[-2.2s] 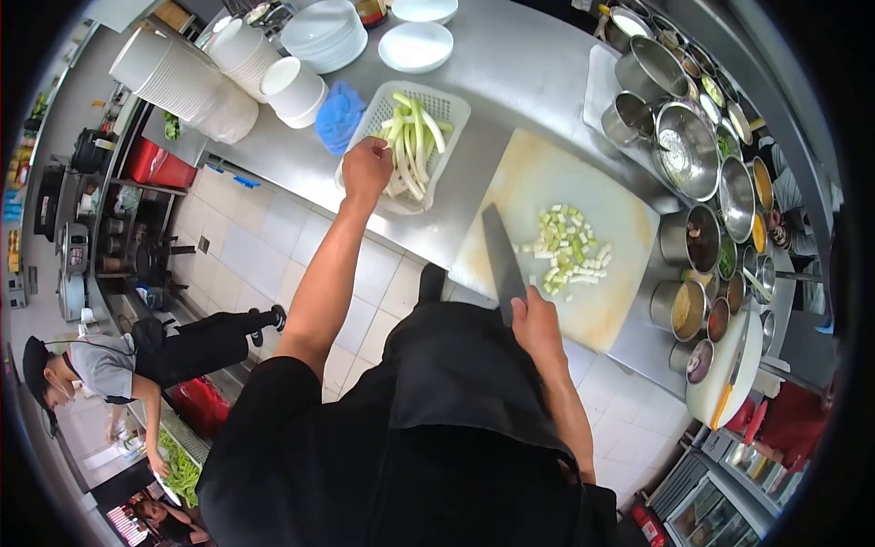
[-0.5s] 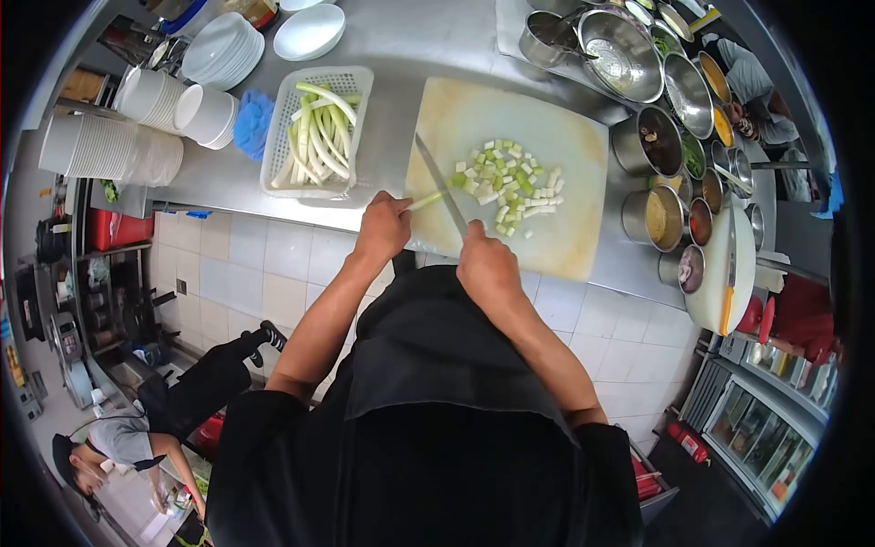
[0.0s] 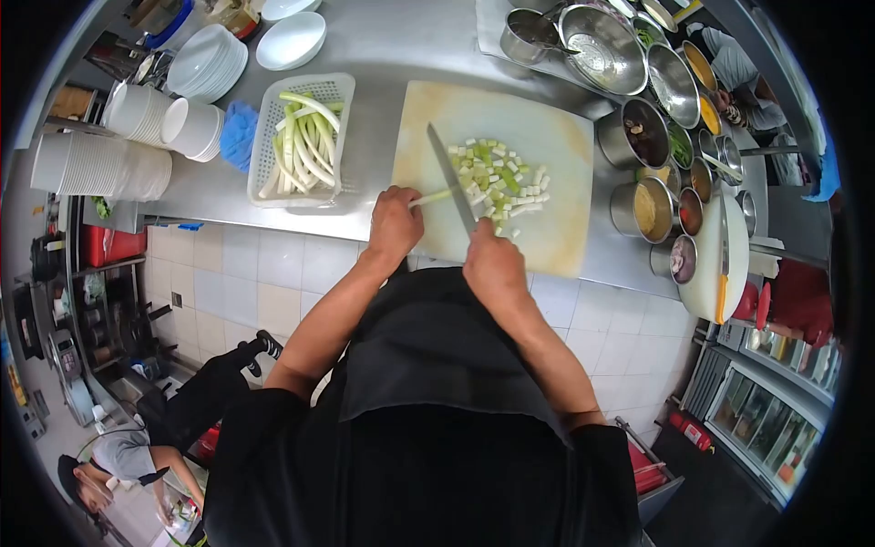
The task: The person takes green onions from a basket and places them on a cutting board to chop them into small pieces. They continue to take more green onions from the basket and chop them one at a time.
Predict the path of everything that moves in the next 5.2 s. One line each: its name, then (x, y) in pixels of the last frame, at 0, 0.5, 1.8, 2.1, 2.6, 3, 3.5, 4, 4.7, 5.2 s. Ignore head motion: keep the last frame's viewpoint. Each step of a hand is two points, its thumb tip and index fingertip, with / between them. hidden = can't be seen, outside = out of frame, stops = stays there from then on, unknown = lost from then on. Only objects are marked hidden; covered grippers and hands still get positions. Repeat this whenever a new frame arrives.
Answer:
chef's knife: (455, 186) (443, 201) (432, 194) (431, 194) (418, 224) (463, 207) (461, 207) (435, 198) (432, 194) (453, 192)
curved green onion stalk: (316, 107) (316, 107) (316, 107) (316, 107) (317, 108) (314, 108) (393, 189) (397, 212) (396, 215) (421, 205)
left hand: (414, 206)/(417, 193) (419, 207)/(423, 194) (415, 214)/(409, 201) (417, 214)/(408, 203) (291, 112)/(303, 94) (293, 103)/(302, 92) (364, 210)/(364, 198) (381, 227)/(380, 220) (386, 228)/(385, 219) (414, 212)/(416, 201)
right hand: (477, 244)/(482, 226) (464, 244)/(469, 235) (460, 248)/(463, 237) (458, 254)/(462, 240) (438, 249)/(447, 242) (477, 230)/(485, 229) (479, 235)/(486, 235) (459, 241)/(463, 231) (456, 249)/(460, 235) (475, 242)/(480, 225)

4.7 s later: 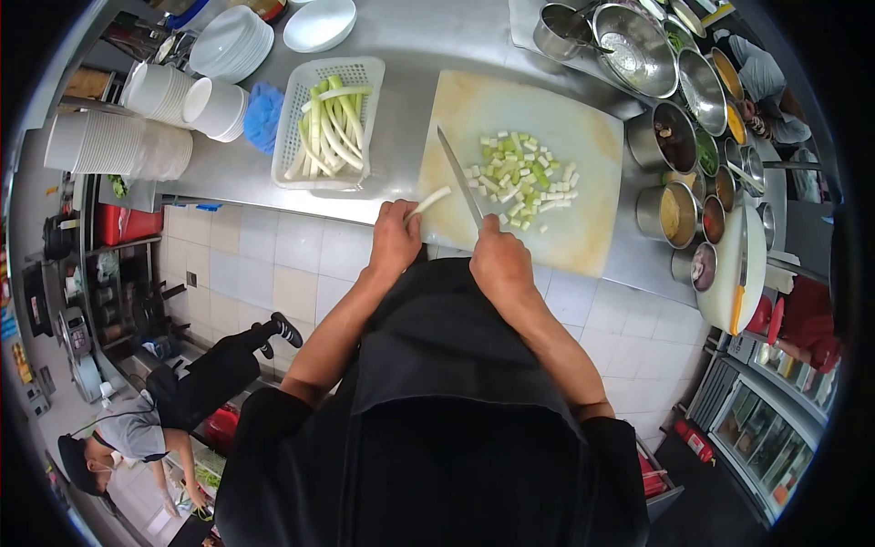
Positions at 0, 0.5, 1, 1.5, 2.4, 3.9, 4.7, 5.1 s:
chef's knife: (463, 185) (485, 184) (465, 194) (461, 200) (461, 198) (488, 190) (468, 182) (461, 184)
curved green onion stalk: (424, 204) (450, 194) (446, 197) (440, 203) hidden hidden hidden hidden
green onion stalk: (339, 92) (339, 92) (339, 92) (339, 92) (339, 92) (429, 189) (432, 194) (436, 197)
left hand: (414, 216)/(413, 207) (443, 201)/(445, 191) (447, 201)/(447, 188) (434, 212)/(435, 198) (403, 189)/(392, 171) (404, 202)/(411, 194) (417, 203)/(423, 196) (427, 201)/(431, 194)
right hand: (485, 241)/(489, 227) (504, 236)/(509, 219) (489, 242)/(493, 230) (489, 247)/(492, 241) (488, 245)/(494, 238) (509, 237)/(515, 225) (496, 242)/(499, 232) (486, 237)/(491, 233)

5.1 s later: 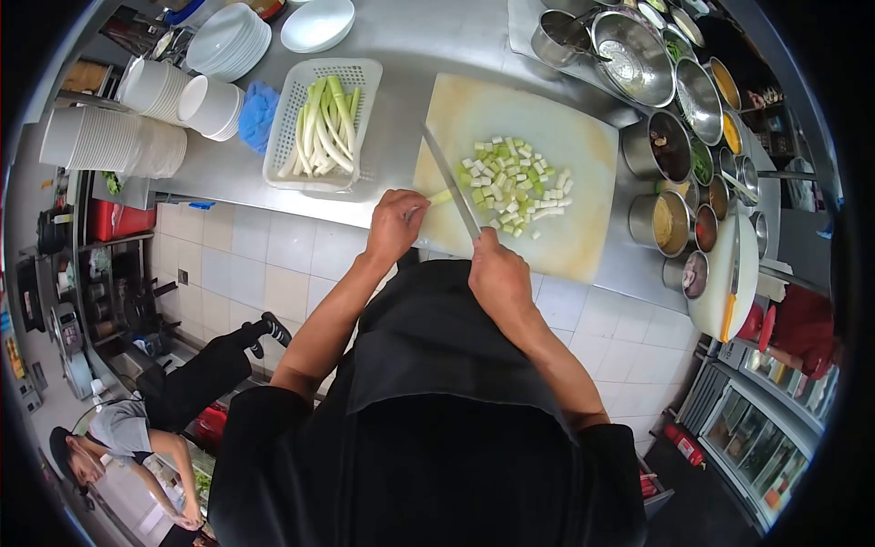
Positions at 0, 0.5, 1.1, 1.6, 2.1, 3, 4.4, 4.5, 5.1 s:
chef's knife: (455, 190) (454, 193) (452, 196) (442, 211) (479, 199) (458, 195) (464, 196) (459, 192) (461, 205)
green onion stalk: hidden hidden hidden hidden (308, 101) (424, 198) (428, 202) stops
left hand: (421, 206)/(425, 199) (430, 210)/(433, 196) (430, 207)/(426, 198) (369, 178)/(363, 168) (311, 108)/(301, 112) (401, 212)/(409, 199) (414, 214)/(414, 197) (419, 213)/(419, 199) (429, 205)/(425, 195)
right hand: (479, 244)/(484, 240) (479, 240)/(484, 238) (481, 253)/(484, 248) (469, 250)/(477, 250) (499, 235)/(505, 230) (487, 247)/(491, 241) (493, 249)/(495, 246) (489, 251)/(492, 248) (485, 254)/(492, 257)

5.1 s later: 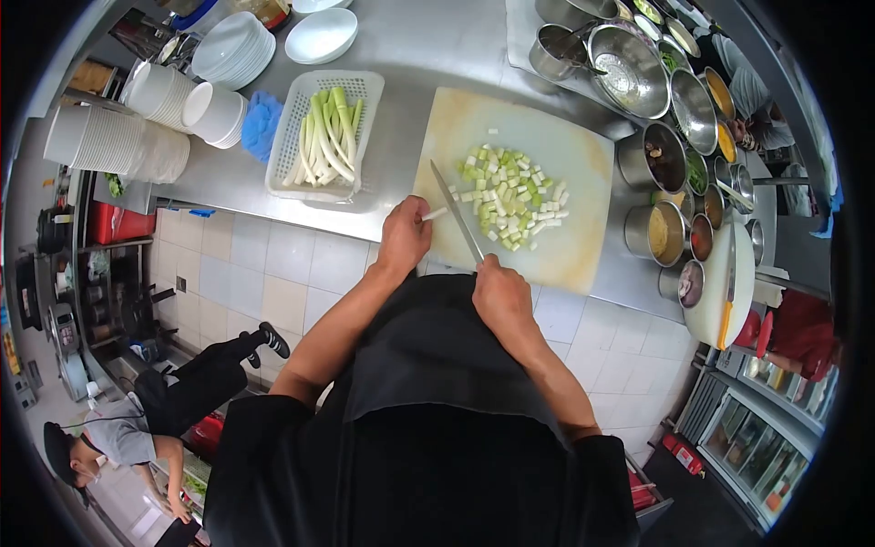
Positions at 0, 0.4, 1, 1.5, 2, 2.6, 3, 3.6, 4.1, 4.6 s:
chef's knife: (459, 216) (456, 210) (458, 219) (456, 217) (477, 212) (480, 214) (466, 205) (461, 212) (452, 217) (447, 223)
long green onion stalk: hidden hidden hidden hidden (322, 123) (409, 217) (407, 229) (411, 235) stops
left hand: (428, 217)/(425, 207) (434, 215)/(427, 206) (432, 216)/(424, 206) (430, 221)/(424, 208) (333, 130)/(317, 134) (396, 209)/(383, 201) (387, 233)/(378, 227) (396, 241)/(387, 239) (407, 240)/(398, 240) (410, 239)/(402, 239)
right hand: (483, 265)/(490, 267) (482, 265)/(489, 267) (488, 270)/(492, 270) (484, 268)/(489, 270) (496, 251)/(501, 250) (497, 253)/(503, 257) (486, 263)/(494, 266) (487, 269)/(490, 268) (480, 265)/(484, 266) (475, 265)/(479, 268)

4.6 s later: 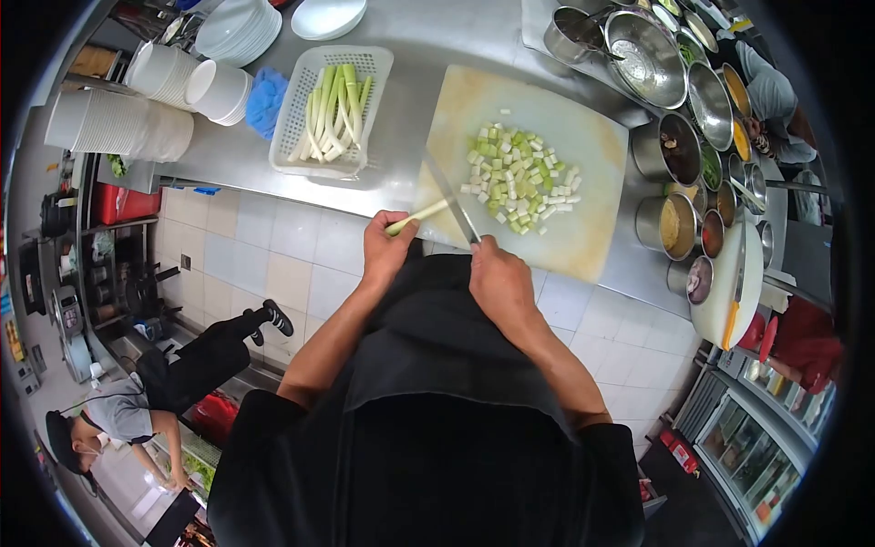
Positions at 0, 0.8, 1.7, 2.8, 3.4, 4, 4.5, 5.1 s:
chef's knife: (454, 202) (474, 186) (463, 193) (449, 214) (485, 193) (473, 188) (456, 198) (487, 193)
long green onion stalk: (417, 216) (446, 197) (445, 196) hidden hidden hidden hidden hidden
green onion stalk: hidden hidden hidden (331, 102) (410, 158) (420, 192) (420, 196) (441, 190)
left hand: (416, 218)/(408, 218) (444, 204)/(441, 192) (442, 203)/(440, 190) (335, 122)/(326, 119) (377, 187)/(371, 179) (399, 208)/(394, 200) (407, 207)/(403, 199) (435, 198)/(433, 188)
right hand: (482, 247)/(486, 250) (499, 250)/(502, 248) (491, 252)/(495, 255) (474, 249)/(484, 254) (507, 233)/(513, 238) (496, 247)/(500, 250) (487, 251)/(490, 252) (504, 235)/(509, 241)

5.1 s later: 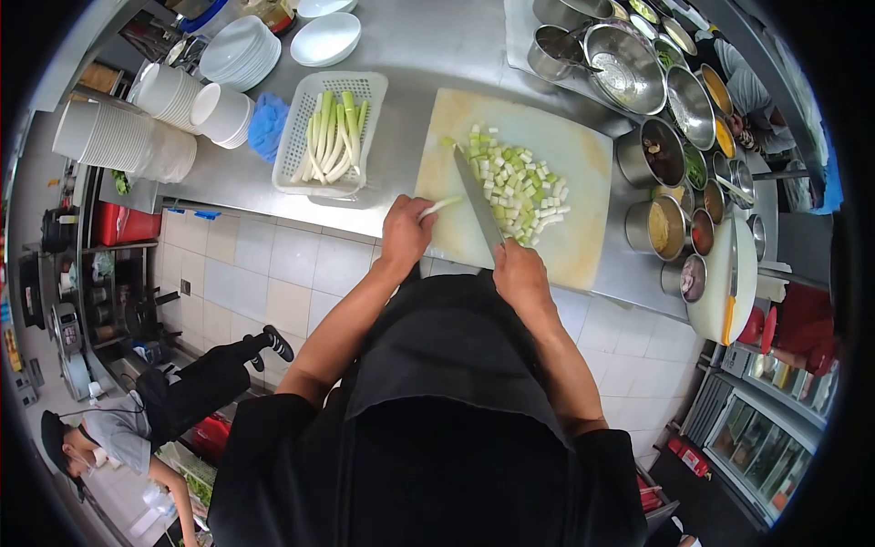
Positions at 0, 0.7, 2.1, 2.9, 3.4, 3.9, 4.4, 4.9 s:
chef's knife: (480, 206) (455, 206) (453, 214) (463, 207) (476, 201) (495, 196) stops
green onion stalk: hidden hidden hidden hidden hidden hidden (325, 123) (435, 196)
left hand: (431, 214)/(429, 204) (425, 223)/(417, 217) (431, 218)/(423, 208) (438, 214)/(429, 201) (418, 175)/(411, 165) (348, 138)/(343, 135) (326, 134)/(318, 120) (401, 214)/(404, 201)
right hand: (497, 245)/(503, 251) (483, 253)/(488, 258) (480, 258)/(485, 261) (485, 256)/(490, 260) (489, 239)/(493, 242) (508, 244)/(506, 240) (509, 246)/(505, 243) (509, 229)/(512, 233)

